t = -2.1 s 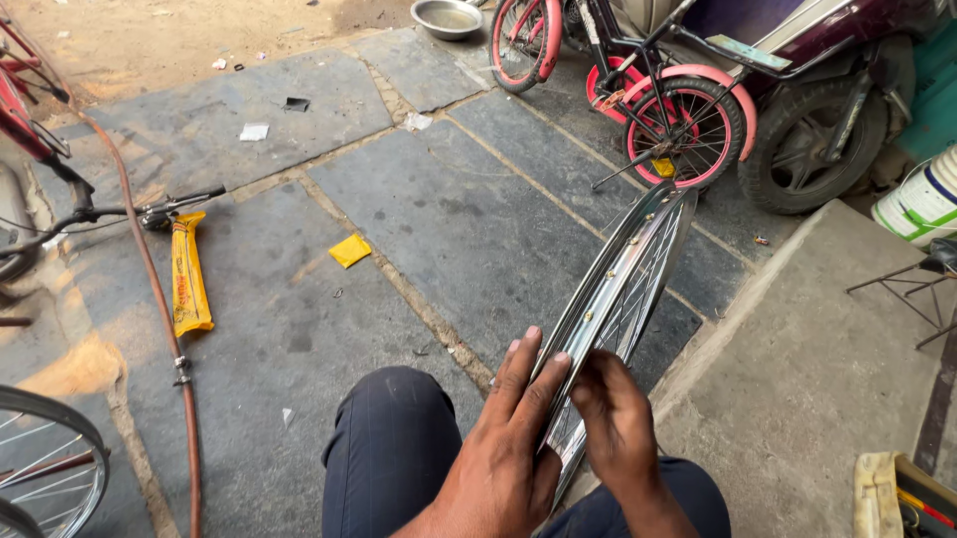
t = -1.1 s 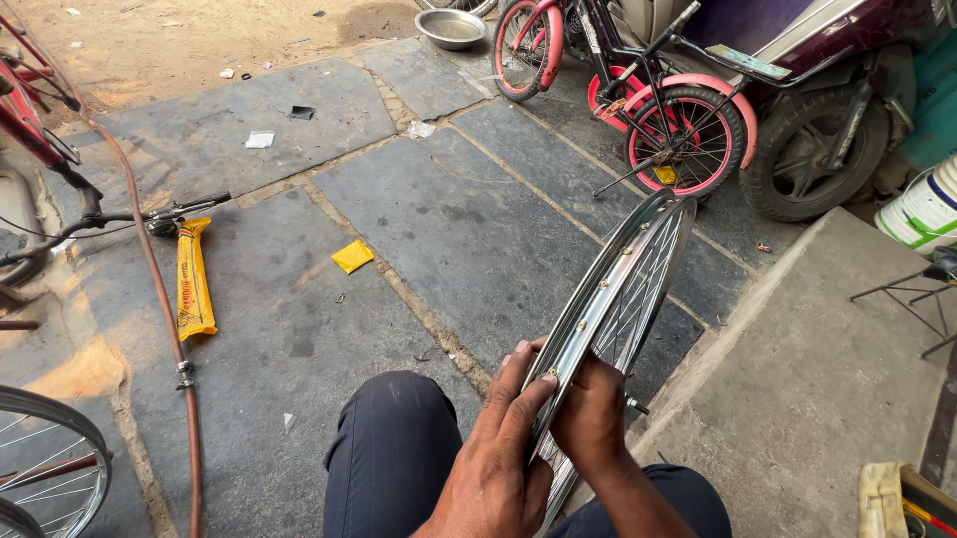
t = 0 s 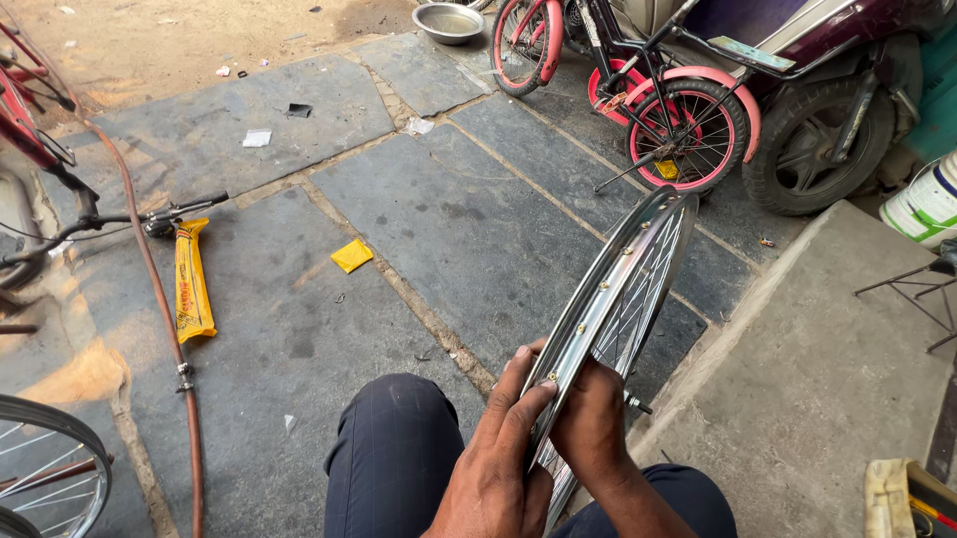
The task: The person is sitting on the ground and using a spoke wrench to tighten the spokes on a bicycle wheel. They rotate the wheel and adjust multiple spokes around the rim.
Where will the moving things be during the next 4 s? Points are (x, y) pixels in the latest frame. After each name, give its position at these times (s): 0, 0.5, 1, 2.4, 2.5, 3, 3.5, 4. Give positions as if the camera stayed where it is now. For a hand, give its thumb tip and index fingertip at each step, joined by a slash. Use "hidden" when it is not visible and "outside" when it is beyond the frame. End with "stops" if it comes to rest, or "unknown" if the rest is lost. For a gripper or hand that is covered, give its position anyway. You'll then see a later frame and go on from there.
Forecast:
small metal spoke wrench: hidden (581, 388) hidden (586, 401) (586, 401) (581, 417) (574, 417) (570, 410)
left hand: (528, 463)/(547, 387) (529, 460)/(546, 382) (523, 462)/(539, 380) (542, 478)/(552, 396) (548, 472)/(551, 395) (532, 470)/(549, 394) (524, 473)/(542, 392) (516, 474)/(534, 390)
right hand: (544, 379)/(540, 358) (557, 385)/(563, 354) (553, 393)/(538, 361) (555, 362)/(572, 358) (553, 373)/(569, 357) (556, 385)/(568, 385) (555, 413)/(561, 387) (555, 405)/(557, 384)

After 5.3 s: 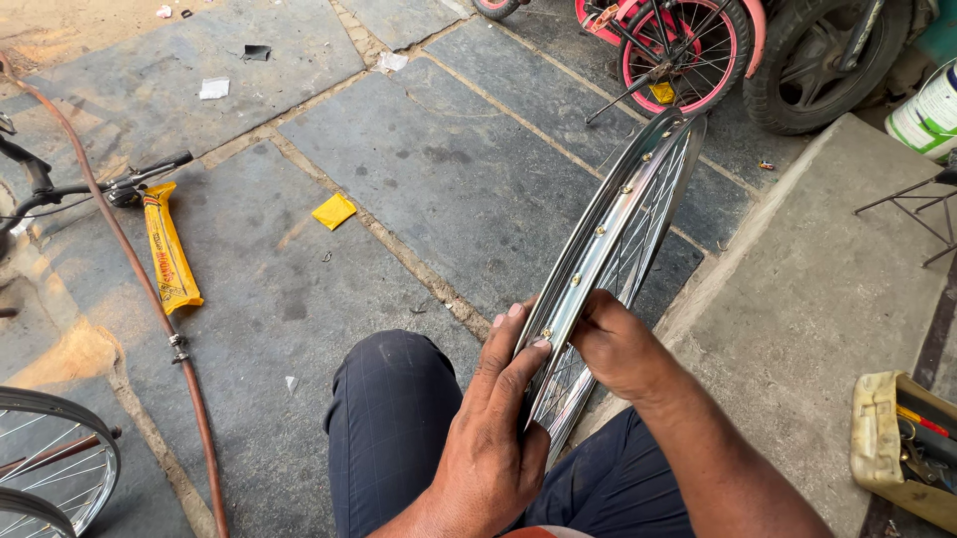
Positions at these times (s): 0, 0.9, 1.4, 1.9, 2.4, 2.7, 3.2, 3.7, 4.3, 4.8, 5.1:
small metal spoke wrench: hidden (564, 351) (559, 360) (567, 369) (576, 338) (566, 351) (566, 347) (561, 351) (565, 348) (568, 346) (601, 344)
left hand: (522, 425)/(544, 348) (517, 420)/(533, 330) (509, 422)/(528, 328) (517, 449)/(527, 372) (517, 413)/(531, 319) (513, 412)/(526, 317) (513, 416)/(534, 323) (514, 415)/(532, 322) (516, 423)/(541, 328) (519, 418)/(535, 325) (515, 444)/(521, 362)
right hand: (555, 317)/(528, 312) (539, 339)/(558, 326) (526, 340)/(541, 331) (554, 371)/(545, 356) (545, 330)/(560, 307) (538, 341)/(554, 315) (549, 362)/(542, 326) (530, 335)/(554, 329) (547, 348)/(539, 319) (540, 322)/(563, 332) (576, 321)/(581, 314)

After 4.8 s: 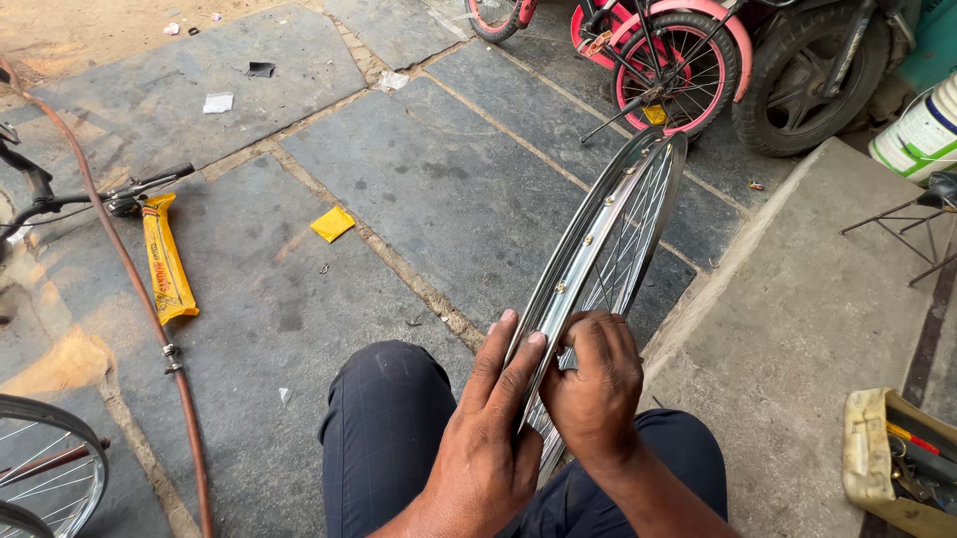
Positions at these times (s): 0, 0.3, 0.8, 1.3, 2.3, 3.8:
small metal spoke wrench: (567, 359) (599, 358) (590, 356) (581, 354) (570, 335) (572, 343)
left hand: (518, 431)/(535, 337) (513, 458)/(520, 374) (523, 439)/(538, 351) (531, 428)/(552, 329) (517, 420)/(541, 323) (516, 421)/(541, 326)
right hand: (539, 335)/(562, 345) (573, 335)/(579, 328) (562, 346)/(545, 340) (565, 334)/(576, 326) (547, 357)/(525, 325) (545, 326)/(562, 317)

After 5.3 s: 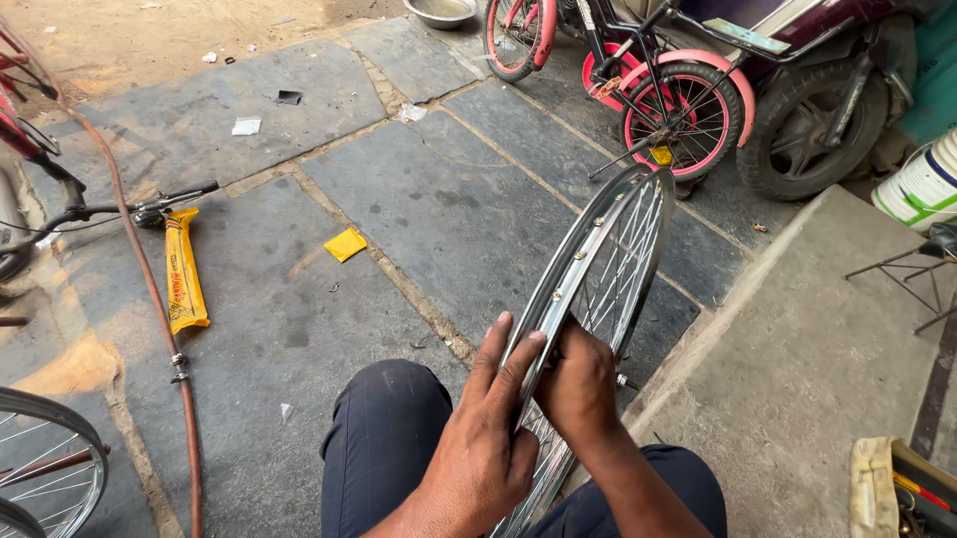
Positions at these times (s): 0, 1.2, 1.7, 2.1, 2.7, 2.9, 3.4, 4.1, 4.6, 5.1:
silver spoked bicycle wheel: (592, 317) (588, 330) (598, 323) (593, 331) (608, 319) (610, 320) (601, 321) (612, 324) (605, 324) (600, 330)
small metal spoke wrench: hidden (553, 358) (565, 360) (575, 363) (568, 367) (565, 369) (558, 373) (566, 368) (572, 365) (596, 367)
left hand: (514, 435)/(532, 334) (506, 436)/(529, 333) (516, 443)/(542, 338) (513, 439)/(537, 334) (523, 455)/(548, 347) (525, 457)/(549, 347) (511, 446)/(539, 341) (520, 460)/(550, 350) (513, 451)/(541, 345) (514, 472)/(522, 391)
right hand: (539, 343)/(542, 332) (528, 370)/(544, 342) (538, 337)/(556, 329) (545, 358)/(563, 346) (562, 339)/(573, 334) (540, 348)/(544, 332) (540, 352)/(561, 365) (538, 354)/(547, 330) (549, 336)/(566, 342) (567, 351)/(577, 338)

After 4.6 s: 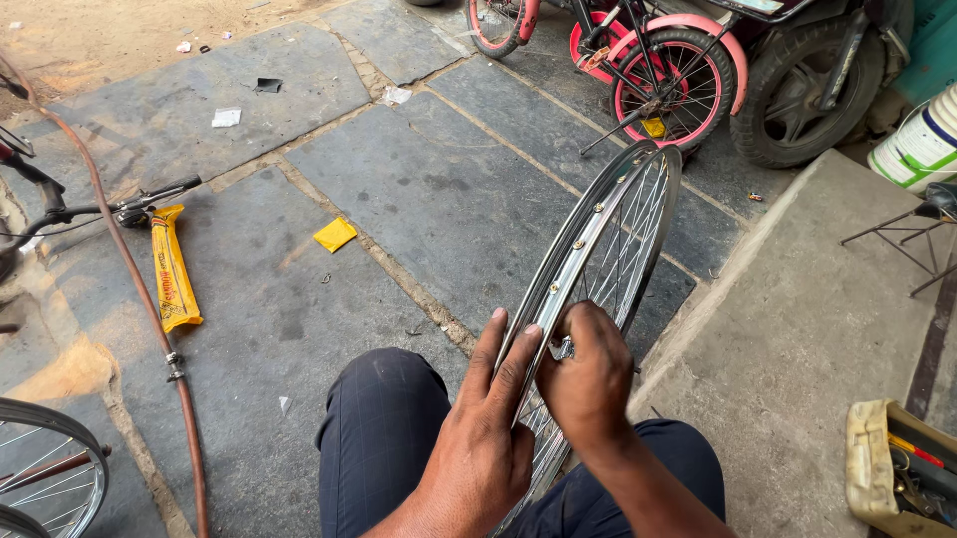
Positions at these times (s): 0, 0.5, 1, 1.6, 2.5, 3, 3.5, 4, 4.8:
small metal spoke wrench: (562, 348) (587, 349) (574, 353) (560, 357) (555, 351) (552, 350) (554, 346) (554, 350) (567, 353)
left hand: (505, 437)/(529, 329) (508, 457)/(512, 376) (522, 440)/(540, 339) (519, 427)/(544, 324) (511, 421)/(535, 322) stops
right hand: (538, 321)/(555, 325) (557, 334)/(566, 321) (560, 339)/(547, 339) (532, 361)/(534, 319) (538, 361)/(543, 329) (541, 360)/(540, 330) (547, 358)/(547, 327) (552, 356)/(550, 326) (541, 356)/(557, 338)

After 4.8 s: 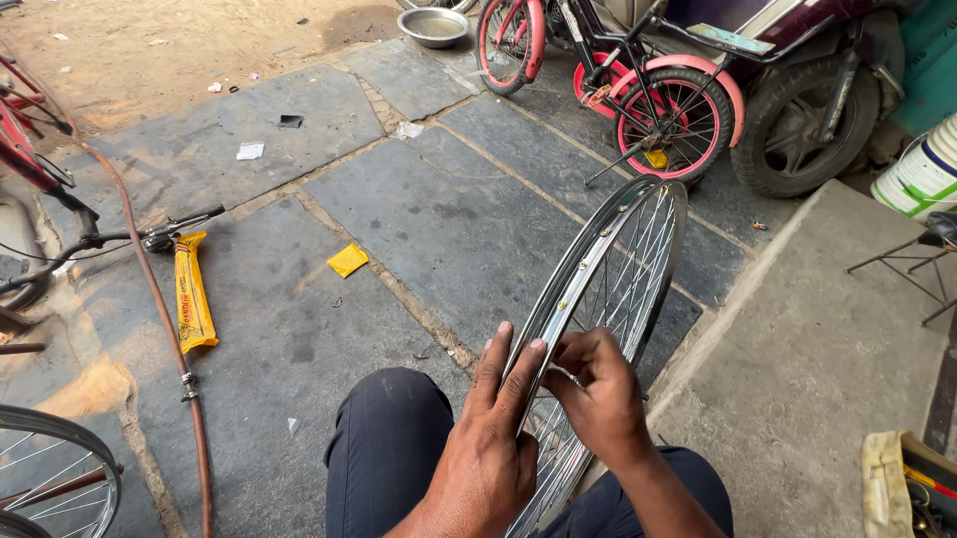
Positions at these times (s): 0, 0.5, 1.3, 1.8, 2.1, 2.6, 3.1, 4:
left hand: (509, 440)/(535, 343) (507, 438)/(532, 343) (509, 454)/(539, 350) (506, 454)/(532, 352) (506, 455)/(530, 349) (515, 460)/(534, 362) (513, 458)/(531, 374) (546, 456)/(506, 362)
right hand: (539, 377)/(555, 360) (543, 374)/(528, 341) (525, 361)/(522, 332) (532, 349)/(551, 344) (542, 381)/(530, 356) (532, 398)/(518, 352) (539, 360)/(559, 346) (556, 400)/(569, 357)

